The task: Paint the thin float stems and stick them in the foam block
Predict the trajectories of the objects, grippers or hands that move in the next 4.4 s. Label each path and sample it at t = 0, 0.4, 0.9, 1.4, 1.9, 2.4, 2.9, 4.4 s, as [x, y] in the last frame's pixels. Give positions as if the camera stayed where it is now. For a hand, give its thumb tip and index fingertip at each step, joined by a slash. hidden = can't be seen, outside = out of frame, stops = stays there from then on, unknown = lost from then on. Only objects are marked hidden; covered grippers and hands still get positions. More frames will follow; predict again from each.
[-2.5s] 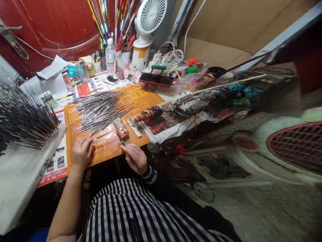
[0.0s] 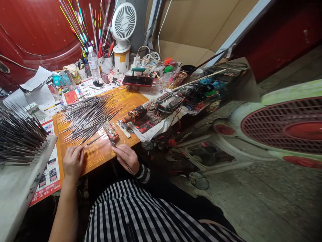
thin dark paintbrush: [121, 157] [121, 156] [122, 154] [136, 145] [133, 144] stops
right hand: [118, 155]/[112, 148] [118, 155]/[112, 147] [120, 154]/[115, 147] [132, 145]/[128, 138] [130, 145]/[126, 138] stops

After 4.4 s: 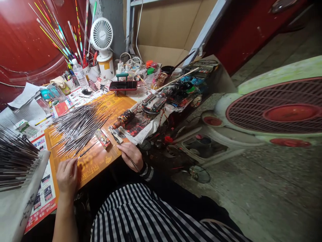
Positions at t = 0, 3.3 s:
thin dark paintbrush: [125, 153] [135, 164]
white foam block with stems: [17, 196] [5, 215]
left hand: [77, 163]/[78, 159] outside
right hand: [123, 152]/[117, 146] [125, 159]/[123, 158]

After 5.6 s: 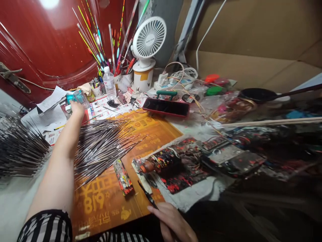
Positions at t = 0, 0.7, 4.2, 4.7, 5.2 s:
thin dark paintbrush: [157, 210] outside outside outside outside
left hand: [88, 111]/[83, 108] [85, 181]/[86, 181] unknown
right hand: [162, 219]/[153, 210] [178, 235]/[170, 233] outside outside outside

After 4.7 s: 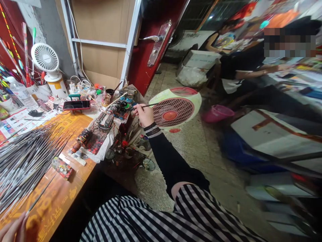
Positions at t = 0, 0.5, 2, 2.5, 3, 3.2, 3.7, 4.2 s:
thin dark paintbrush: [144, 107] [143, 113] [59, 238] [59, 239] [64, 237] [77, 217] [82, 199] [81, 201]
thin float stem: hidden hidden [43, 204] [43, 204] [44, 202] [44, 202] [44, 198] [44, 199]
right hand: [137, 103]/[134, 107] [136, 109]/[134, 112] [65, 237]/outside [65, 236]/outside [68, 235]/outside [77, 216]/[63, 221] [81, 199]/[70, 198] [79, 199]/[67, 198]

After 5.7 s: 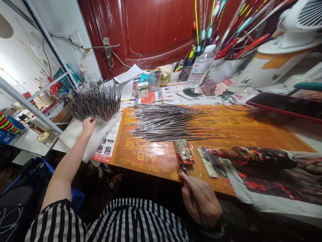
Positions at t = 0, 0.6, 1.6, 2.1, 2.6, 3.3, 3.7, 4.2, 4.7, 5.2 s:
thin dark paintbrush: [190, 189] [190, 188] [191, 189] [201, 186] [220, 189] [208, 160] [206, 156] [211, 160] [155, 170] [155, 170]
thin float stem: hidden hidden hidden [148, 134] [150, 135] [155, 141] [153, 141] [157, 142] [159, 145] [159, 145]
left hand: [97, 120]/[96, 121] [97, 121]/[98, 120] [135, 138]/[134, 139] [138, 136]/[137, 137] [137, 136]/[137, 136] [140, 142]/[142, 140] [138, 143]/[141, 140] [142, 144]/[144, 143] [143, 145]/[145, 145] [143, 146]/[145, 145]
right hand: [184, 183]/[184, 175] [184, 184]/[184, 176] [186, 182]/[184, 171] [196, 183]/[195, 172] [209, 181]/[209, 169] [203, 161]/[206, 147] [199, 157]/[205, 142] [203, 163]/[209, 148] [155, 175]/[152, 163] [155, 174]/[152, 162]

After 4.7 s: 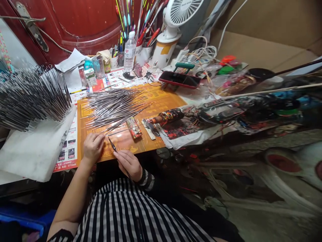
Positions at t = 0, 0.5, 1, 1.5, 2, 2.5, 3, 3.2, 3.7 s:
thin dark paintbrush: [119, 157] [118, 157] [118, 157] [119, 157] [127, 159] [142, 153] stops
right hand: [120, 161]/[114, 153] [119, 160]/[114, 152] [119, 160]/[114, 152] [119, 159]/[114, 152] [127, 160]/[123, 154] [139, 152]/[136, 144] stops

